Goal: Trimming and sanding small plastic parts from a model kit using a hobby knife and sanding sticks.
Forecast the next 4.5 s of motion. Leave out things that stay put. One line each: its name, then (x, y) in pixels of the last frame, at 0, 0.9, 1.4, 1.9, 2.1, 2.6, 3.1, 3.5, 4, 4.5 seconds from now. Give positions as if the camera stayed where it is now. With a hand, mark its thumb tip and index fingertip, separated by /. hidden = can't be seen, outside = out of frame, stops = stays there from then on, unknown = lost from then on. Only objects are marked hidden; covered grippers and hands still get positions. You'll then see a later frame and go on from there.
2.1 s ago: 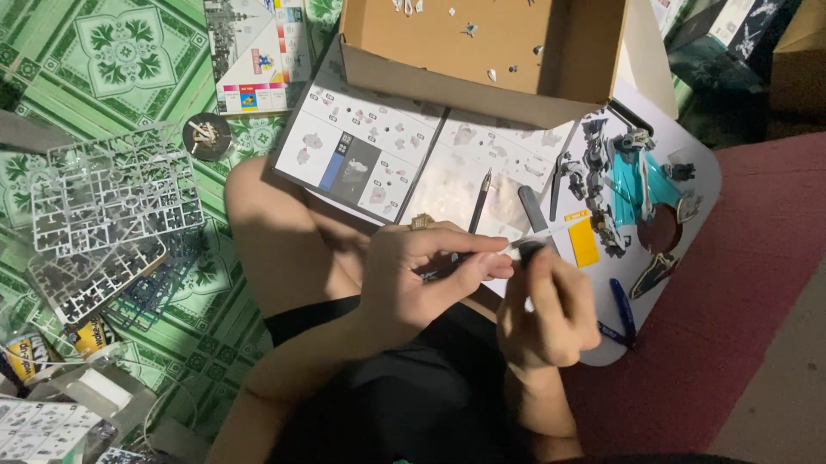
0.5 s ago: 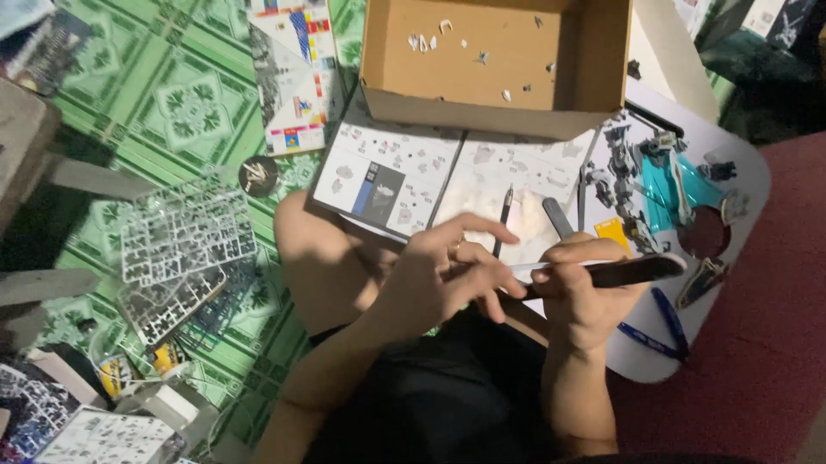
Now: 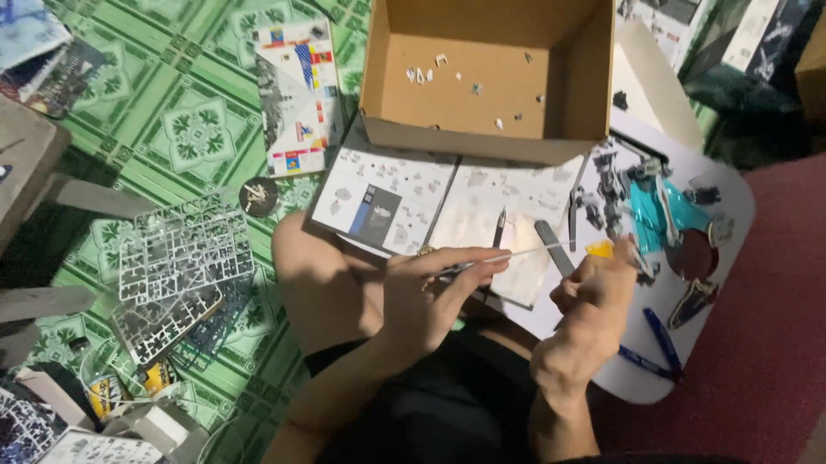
thin white and grey plastic model part: (501, 258) (489, 270) (493, 261) (492, 291) (495, 286) (452, 290) (483, 296) (482, 341) (486, 365) (471, 377)
black sanding stick: (596, 286) (538, 265) (619, 313) (543, 342) (571, 290) (580, 248) (613, 246) stops
left hand: (489, 270)/(499, 252) (498, 276)/(502, 257) (485, 280)/(497, 274) (492, 295)/(492, 288) (481, 300)/(479, 285) (456, 296)/(454, 291) (471, 312)/(467, 314) (464, 350)/(456, 348) (467, 369)/(462, 368) (472, 391)/(463, 386)
right hand: (586, 300)/(617, 241) (531, 283)/(541, 244) (539, 273)/(556, 276) (510, 298)/(509, 283) (559, 266)/(559, 264) (573, 247)/(590, 215) (484, 300)/(479, 290) (489, 339)/(486, 332) (494, 368)/(491, 360) (478, 362)/(470, 359)

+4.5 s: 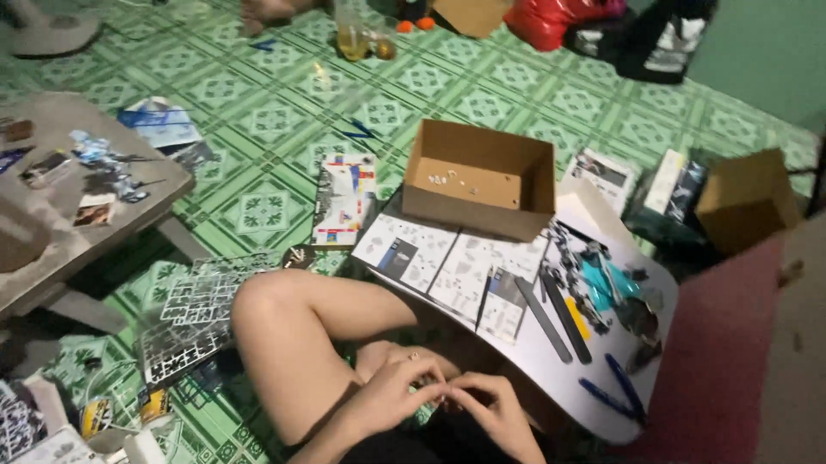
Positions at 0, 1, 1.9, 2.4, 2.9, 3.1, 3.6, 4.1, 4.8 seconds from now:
thin white and grey plastic model part: (445, 393) (457, 382) (456, 334) (487, 313) (513, 306) (520, 302) (521, 312) (521, 312) (516, 306)
left hand: (445, 391)/(438, 391) (443, 380)/(445, 373) (447, 330)/(446, 327) (463, 313)/(471, 312) (395, 241)/(433, 222) (428, 292)/(449, 283) (410, 452)/(383, 440) (421, 425)/(406, 425) (425, 413)/(419, 400)
right hand: (453, 392)/(446, 393) (471, 392)/(463, 390) (470, 357)/(477, 331) (503, 322)/(506, 306) (522, 311)/(523, 300) (534, 312)/(537, 296) (569, 323)/(573, 314) (610, 329)/(622, 322) (521, 326)/(520, 318)

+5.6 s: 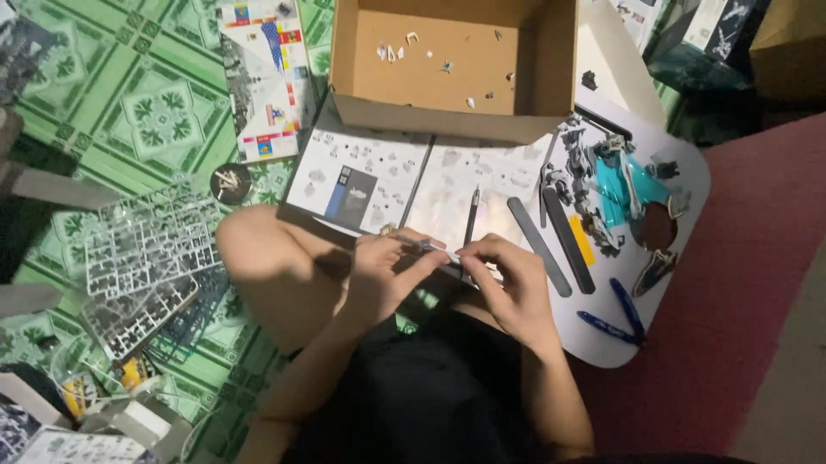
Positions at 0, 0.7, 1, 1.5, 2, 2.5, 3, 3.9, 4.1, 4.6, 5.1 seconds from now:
thin white and grey plastic model part: (441, 251) (392, 206) (399, 220) (436, 219) (428, 221) (413, 212) (438, 229) (453, 229) (458, 230) (447, 228) (450, 227)
black sanding stick: (568, 240) (568, 240) (568, 240) (568, 240) (568, 240) (567, 240) (522, 269) (518, 265) (528, 273) (523, 267) (519, 263)
left hand: (448, 259)/(445, 248) (383, 220)/(382, 213) (394, 224)/(395, 213) (432, 226)/(429, 224) (433, 231)/(428, 204) (419, 222)/(421, 213) (455, 231)/(445, 228) (460, 245)/(455, 237) (467, 242)/(457, 237) (453, 236)/(447, 232) (453, 243)/(455, 236)
right hand: (462, 258)/(458, 255) (512, 271)/(517, 256) (547, 253)/(547, 231) (549, 265)/(548, 232) (545, 250)/(545, 216) (564, 243)/(576, 209) (510, 263)/(487, 244) (497, 280)/(491, 242) (482, 297)/(497, 249) (500, 277)/(492, 243) (490, 274)/(486, 241)

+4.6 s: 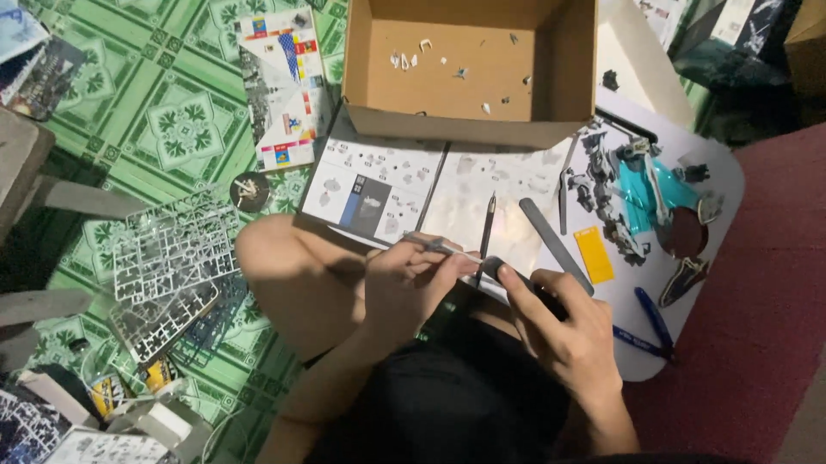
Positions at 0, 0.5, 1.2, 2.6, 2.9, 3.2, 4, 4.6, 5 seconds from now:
thin white and grey plastic model part: (458, 254) (461, 253) (456, 261) (470, 270) (471, 274) (472, 270) (480, 247) (488, 260) (488, 255)
black sanding stick: (537, 293) (533, 290) (532, 294) (552, 287) (523, 292) (518, 289) (515, 273) (569, 258) (565, 256)
left hand: (464, 262)/(458, 257) (464, 268)/(466, 262) (461, 273)/(467, 266) (464, 284)/(459, 265) (477, 284)/(471, 265) (478, 282)/(475, 267) (479, 252)/(487, 239) (499, 274)/(501, 263) (506, 261)/(512, 239)
right hand: (514, 301)/(505, 268) (503, 299)/(499, 267) (506, 300)/(503, 267) (536, 283)/(538, 264) (518, 296)/(526, 267) (510, 296)/(522, 266) (510, 270)/(521, 242) (533, 251)/(535, 250) unknown

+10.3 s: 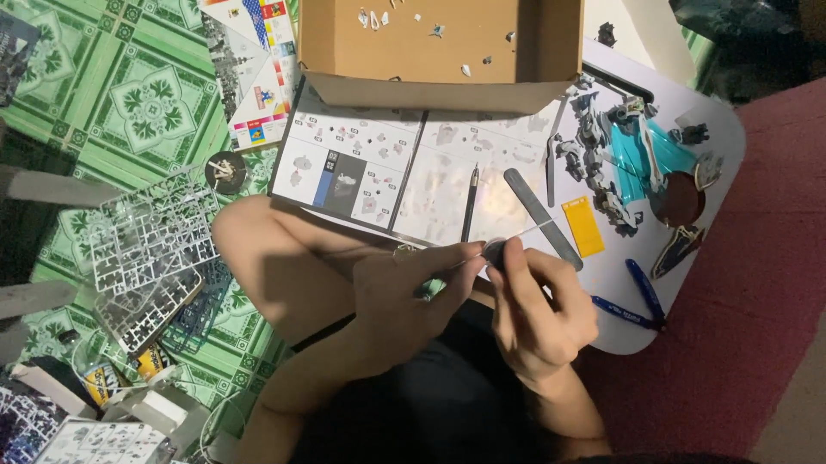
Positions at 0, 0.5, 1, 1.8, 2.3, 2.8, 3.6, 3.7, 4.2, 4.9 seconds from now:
thin white and grey plastic model part: (483, 253) (477, 251) (489, 256) (452, 249) (448, 252) (448, 260) (454, 266) (454, 271) (454, 282) (517, 231)
black sanding stick: (514, 273) (509, 265) (529, 315) (551, 225) (549, 256) stops
left hand: (471, 263)/(479, 244) (470, 260)/(478, 243) (462, 277)/(469, 256) (447, 264)/(442, 248) (443, 261)/(446, 252) (440, 275)/(445, 260) (440, 276)/(444, 268) (441, 282)/(441, 272) (440, 293)/(437, 286) (433, 287)/(444, 285)
right hand: (494, 262)/(504, 244) (498, 249)/(505, 231) (486, 258)/(484, 255) (558, 226)/(570, 179) (510, 257)/(521, 240) (461, 266)/(460, 255) (460, 274)/(459, 263) (459, 280)/(459, 270) (463, 289)/(461, 284) (529, 250)/(529, 236)

